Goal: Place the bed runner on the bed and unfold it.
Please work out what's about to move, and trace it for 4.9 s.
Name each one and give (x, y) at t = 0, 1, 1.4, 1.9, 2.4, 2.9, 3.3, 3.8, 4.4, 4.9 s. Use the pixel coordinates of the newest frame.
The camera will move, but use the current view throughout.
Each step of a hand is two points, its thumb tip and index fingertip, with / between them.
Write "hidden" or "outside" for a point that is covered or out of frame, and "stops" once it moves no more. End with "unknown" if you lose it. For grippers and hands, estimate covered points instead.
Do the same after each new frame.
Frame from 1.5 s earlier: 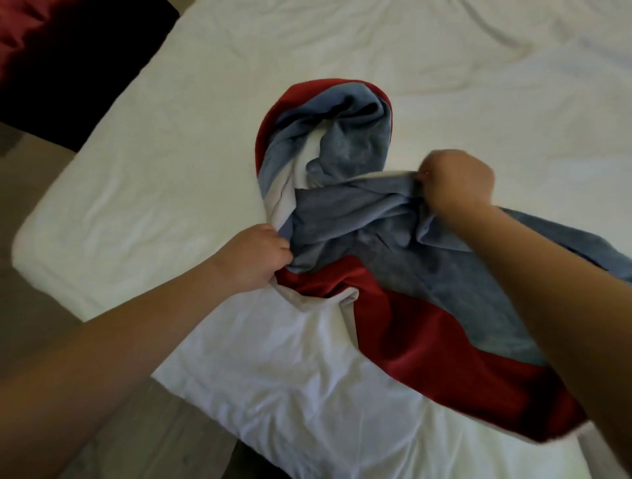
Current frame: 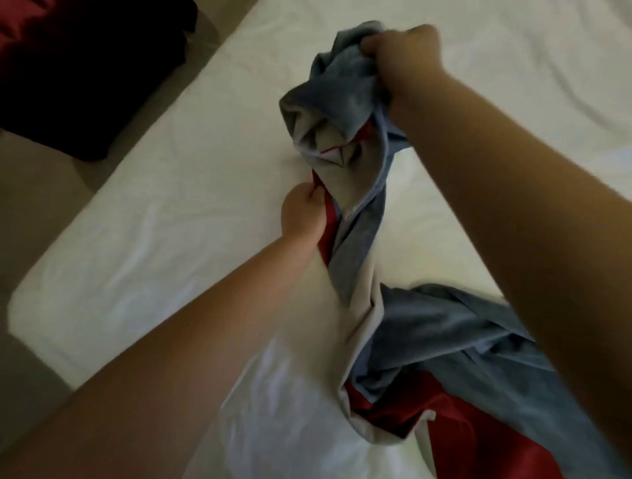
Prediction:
blue-gray and red bed runner: (464, 365) (449, 370) (489, 393) (525, 378) (507, 362) (452, 339) (437, 342) (414, 350) (408, 331) (392, 322)
left hand: (315, 188)/(325, 202) (343, 253)/(345, 221) (300, 248)/(308, 230) (388, 244)/(369, 261) (330, 229)/(325, 232) (242, 230)/(240, 247) (211, 282)/(211, 290) (258, 220)/(229, 207) (229, 305)/(213, 309) (228, 206)/(221, 206)
right hand: (362, 42)/(365, 44) (360, 258)/(368, 266) (433, 229)/(434, 228) (367, 263)/(365, 253) (358, 275)/(334, 257) (303, 278)/(316, 287) (472, 219)/(476, 217) (327, 192)/(328, 175) (400, 189)/(400, 186) (278, 194)/(305, 187)

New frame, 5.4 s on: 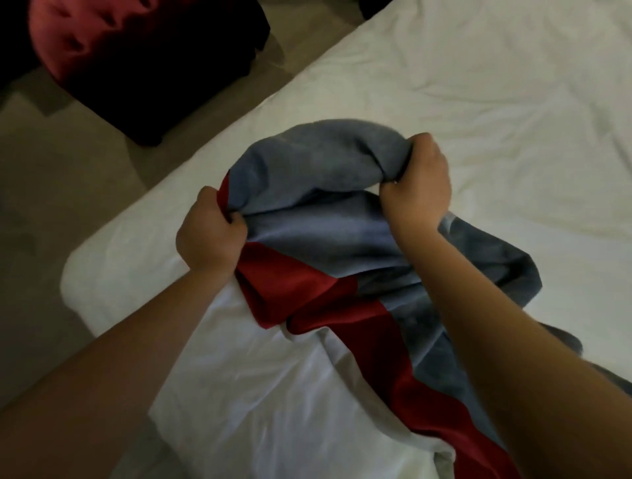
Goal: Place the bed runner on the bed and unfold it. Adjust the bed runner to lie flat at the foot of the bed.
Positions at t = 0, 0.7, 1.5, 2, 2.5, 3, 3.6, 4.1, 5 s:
blue-gray and red bed runner: (439, 346) (460, 372) (399, 320) (342, 279) (338, 275) (514, 446) (541, 462) outside outside
left hand: (228, 217)/(221, 211) (244, 282)/(242, 304) (188, 180)/(175, 179) (156, 186)/(155, 178) (154, 171)/(152, 147) (340, 382)/(343, 381) (343, 395)/(345, 391) (296, 461)/(307, 461) outside
right hand: (397, 173)/(403, 161) (386, 252)/(391, 254) (300, 158)/(313, 147) (267, 141)/(271, 143) (267, 143)/(261, 126) (379, 413)/(400, 392) (402, 444)/(412, 431) outside outside

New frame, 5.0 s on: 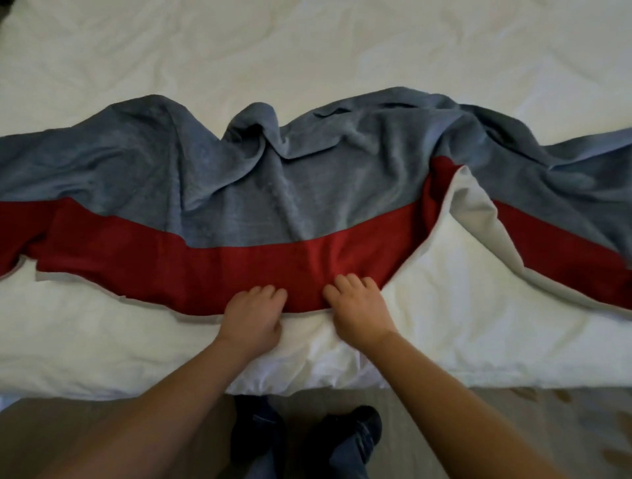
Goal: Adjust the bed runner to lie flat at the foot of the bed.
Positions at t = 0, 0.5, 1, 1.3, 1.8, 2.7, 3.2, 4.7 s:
blue-gray and red bed runner: (316, 202) (335, 203) (343, 208) (338, 209) (359, 216) (438, 231) (464, 232) outside
left hand: (276, 319)/(280, 308) (349, 308)/(347, 303) (378, 317)/(369, 300) (429, 307)/(420, 288) (426, 309)/(423, 303) (516, 344)/(514, 337) outside outside
right hand: (342, 314)/(335, 304) (416, 286)/(409, 281) (432, 308)/(421, 285) (505, 261)/(524, 228) (539, 309)/(532, 300) (554, 347)/(547, 338) outside outside

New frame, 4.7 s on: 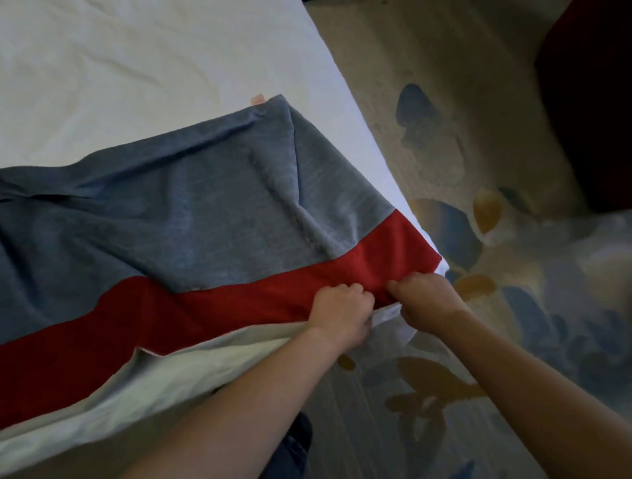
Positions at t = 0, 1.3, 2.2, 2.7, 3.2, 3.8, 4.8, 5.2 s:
blue-gray and red bed runner: (128, 257) (237, 216) (264, 193) (234, 202) (243, 179) (244, 177) (163, 188) (176, 211)
left hand: (369, 307)/(364, 301) (270, 105)/(280, 106) (279, 98)/(280, 97) (238, 109)/(242, 110) (249, 67)/(253, 63) (249, 63)/(251, 67) (313, 172)/(301, 160) (365, 256)/(342, 245)
right hand: (399, 299)/(389, 292) (316, 157)/(320, 156) (327, 97)/(316, 84) (310, 97)/(321, 99) (340, 62)/(343, 58) (339, 60)/(334, 60) (324, 175)/(324, 149) (366, 260)/(363, 235)

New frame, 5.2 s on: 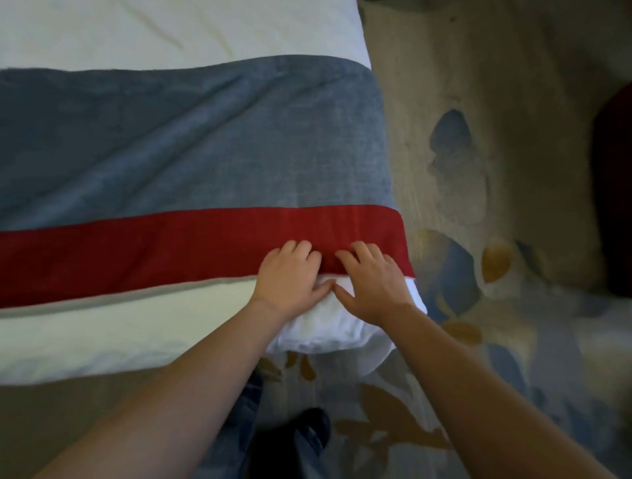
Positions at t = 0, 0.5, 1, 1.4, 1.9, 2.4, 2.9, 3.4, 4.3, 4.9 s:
blue-gray and red bed runner: (148, 183) (116, 195) (81, 189) (2, 196) outside outside outside outside outside outside
left hand: (333, 280)/(316, 260) (312, 292)/(312, 290) (270, 304)/(263, 291) (212, 320)/(207, 318) (59, 319)/(66, 311) (14, 331)/(30, 322) outside outside outside outside
right hand: (334, 284)/(340, 257) (369, 302)/(361, 297) (315, 313)/(317, 296) (290, 314)/(272, 306) (137, 307)/(129, 303) (52, 327)/(60, 315) (43, 337)/(33, 331) (123, 347)/(106, 334) (9, 342)/(12, 327) outside

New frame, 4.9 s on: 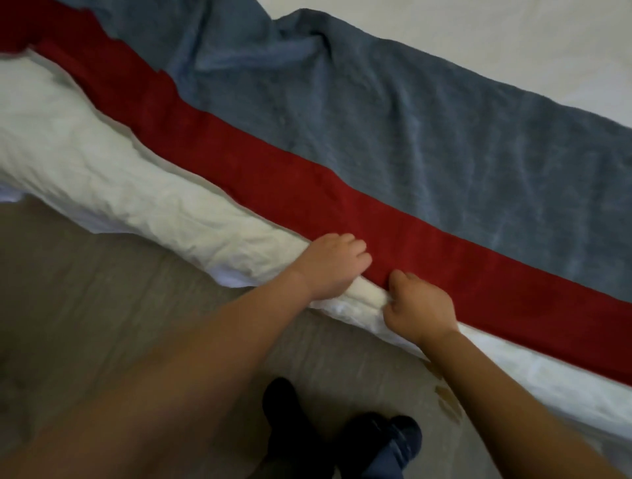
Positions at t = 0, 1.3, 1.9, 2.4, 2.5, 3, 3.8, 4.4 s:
blue-gray and red bed runner: (395, 173) (355, 144) (347, 138) (308, 136) (306, 138) (310, 137) (320, 129) (260, 96)
left hand: (347, 268)/(351, 269) (227, 210)/(235, 208) (191, 206)/(201, 204) (158, 174)/(167, 181) (156, 182)/(166, 189) (150, 199)/(148, 198) (98, 177)/(103, 168) (54, 115)/(62, 111)
right hand: (389, 302)/(394, 293) (255, 226)/(258, 228) (227, 224)/(236, 226) (183, 193)/(184, 189) (184, 200)/(183, 195) (171, 193)/(177, 196) (152, 186)/(150, 183) (92, 134)/(106, 131)

